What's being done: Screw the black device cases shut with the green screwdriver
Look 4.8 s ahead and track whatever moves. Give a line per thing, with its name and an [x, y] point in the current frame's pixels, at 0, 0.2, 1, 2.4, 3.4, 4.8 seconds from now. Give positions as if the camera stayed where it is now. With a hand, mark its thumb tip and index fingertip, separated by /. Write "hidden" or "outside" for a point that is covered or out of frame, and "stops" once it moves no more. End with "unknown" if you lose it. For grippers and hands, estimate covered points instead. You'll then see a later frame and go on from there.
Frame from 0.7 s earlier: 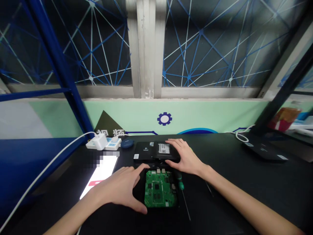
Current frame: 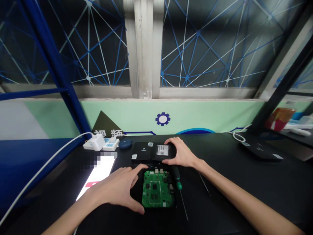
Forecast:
black case cover with white label: [163, 151] [165, 153] [155, 180] stops
left hand: [145, 213]/[148, 168] [145, 212]/[146, 168] [142, 214]/[143, 171] [148, 200]/[145, 162] [148, 197]/[149, 162] [141, 195]/[154, 187]
right hand: [165, 161]/[167, 145] [169, 165]/[170, 149] [163, 206]/[162, 176] [166, 206]/[155, 170] [167, 203]/[155, 168] [170, 186]/[163, 185]

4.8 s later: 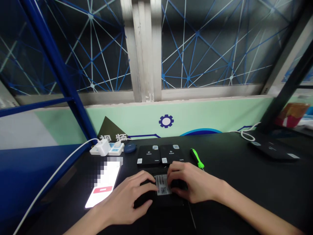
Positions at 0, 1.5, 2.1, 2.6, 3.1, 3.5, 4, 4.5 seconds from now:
left hand: [149, 201]/[161, 193] [150, 210]/[160, 188] [152, 212]/[159, 175] [152, 214]/[158, 174] [152, 218]/[156, 172] [152, 217]/[156, 172] [151, 217]/[156, 172] [153, 205]/[155, 170]
right hand: [178, 191]/[170, 189] [174, 212]/[174, 189] [175, 211]/[174, 186] [177, 213]/[174, 185] [177, 211]/[172, 184] [178, 214]/[171, 183] [177, 212]/[171, 182] [173, 211]/[165, 183]

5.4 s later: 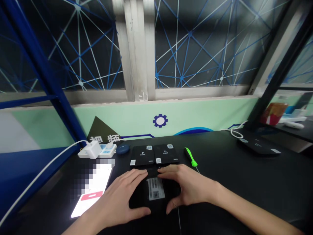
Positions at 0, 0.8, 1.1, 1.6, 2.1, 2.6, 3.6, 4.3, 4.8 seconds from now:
black case cover with white label: [156, 189] [158, 196] stops
bright green and black screwdriver: [194, 164] [194, 164] [195, 164] [191, 143] [177, 158] [181, 160] [175, 165] stops
left hand: [147, 212]/[148, 173] [145, 220]/[150, 177] [145, 218]/[150, 177] [144, 218]/[148, 176] [145, 216]/[149, 176] [144, 215]/[148, 175] [144, 199]/[148, 175] [141, 192]/[146, 177] [142, 195]/[149, 179]
right hand: [169, 216]/[157, 179] [187, 155]/[196, 157] [190, 158]/[192, 158] [193, 135]/[198, 122] [183, 148]/[185, 155] [185, 146]/[187, 155] [183, 147]/[185, 157] [181, 149]/[183, 159] [181, 148]/[182, 159]

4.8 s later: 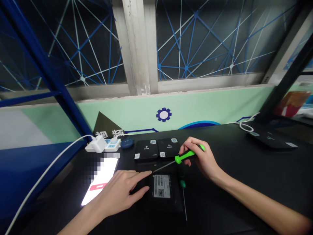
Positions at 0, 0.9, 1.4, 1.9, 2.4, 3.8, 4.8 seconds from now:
black case cover with white label: [162, 187] [162, 187] [162, 187] [162, 187] [162, 187] [158, 182] [158, 182]
bright green and black screwdriver: [178, 160] [180, 158] [179, 160] [179, 158] [176, 158] [183, 156] [191, 149]
right hand: [185, 142]/[186, 153] [187, 140]/[189, 150] [186, 140]/[187, 152] [186, 140]/[187, 151] [182, 143]/[184, 153] [187, 136]/[190, 145] [195, 129]/[199, 138]

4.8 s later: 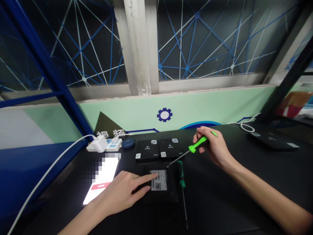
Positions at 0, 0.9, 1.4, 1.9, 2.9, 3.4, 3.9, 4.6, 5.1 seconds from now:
bright green and black screwdriver: [192, 149] [190, 151] [184, 157] [183, 157] [186, 155] [188, 161] stops
left hand: [147, 187]/[156, 173] [147, 186]/[156, 172] [147, 186]/[155, 170] [147, 186]/[156, 171] [146, 187]/[152, 167] [148, 187]/[149, 164] stops
right hand: [197, 128]/[200, 138] [195, 131]/[199, 141] [189, 136]/[192, 147] [189, 136]/[192, 147] [191, 135]/[195, 145] [190, 138]/[195, 148] stops

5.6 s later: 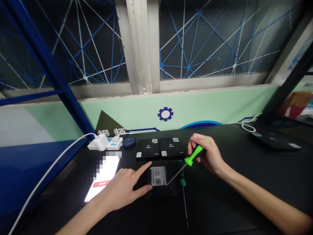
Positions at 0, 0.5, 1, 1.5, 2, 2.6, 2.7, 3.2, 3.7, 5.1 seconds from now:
bright green and black screwdriver: [189, 161] [189, 161] [185, 158] [183, 156] [179, 149] [167, 147] [165, 146] [168, 145] [170, 147] [167, 147]
left hand: [149, 185]/[149, 162] [150, 184]/[148, 159] [149, 183]/[143, 163] [145, 179]/[151, 165] [147, 167]/[141, 168] [149, 168]/[149, 164] stops
right hand: [191, 137]/[195, 148] [192, 137]/[196, 147] [192, 136]/[195, 148] [192, 137]/[194, 147] [183, 128]/[186, 140] [155, 128]/[164, 136] [155, 133]/[162, 139] [167, 148]/[162, 144] [167, 148]/[166, 144] [165, 149]/[163, 148]

